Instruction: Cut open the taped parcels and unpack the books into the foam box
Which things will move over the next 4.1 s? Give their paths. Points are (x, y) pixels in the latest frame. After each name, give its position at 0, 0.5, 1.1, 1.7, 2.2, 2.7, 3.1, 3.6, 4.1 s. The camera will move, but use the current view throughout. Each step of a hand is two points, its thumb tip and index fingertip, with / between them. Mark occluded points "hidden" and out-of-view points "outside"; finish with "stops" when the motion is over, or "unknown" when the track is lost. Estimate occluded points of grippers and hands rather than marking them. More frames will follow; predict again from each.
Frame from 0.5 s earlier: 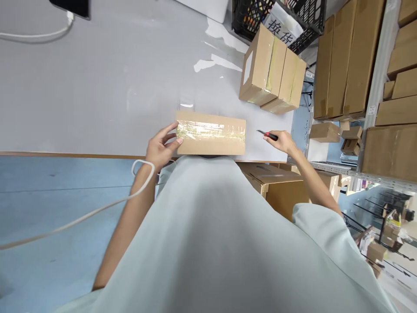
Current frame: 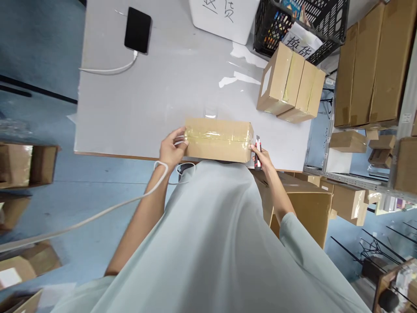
taped cardboard parcel: (218, 141) (237, 136) (229, 135) (224, 136) (220, 136) (218, 134) (217, 131) (222, 133) (229, 137)
red and black utility knife: (258, 152) (269, 136) (254, 136) (254, 137) (210, 141) (209, 142) (207, 139) (210, 146) (216, 156)
left hand: (189, 141)/(186, 129) (217, 144)/(214, 128) (209, 142)/(207, 114) (206, 119)/(208, 115) (207, 121)/(208, 118) (204, 120)/(208, 118) (203, 118)/(207, 117) (207, 124)/(212, 123) (208, 125)/(214, 124)
right hand: (248, 144)/(251, 150) (255, 138)/(262, 138) (245, 138)/(252, 134) (249, 139)/(255, 132) (206, 144)/(207, 138) (205, 147)/(209, 140) (203, 144)/(208, 140) (208, 151)/(214, 151) (214, 161)/(218, 158)

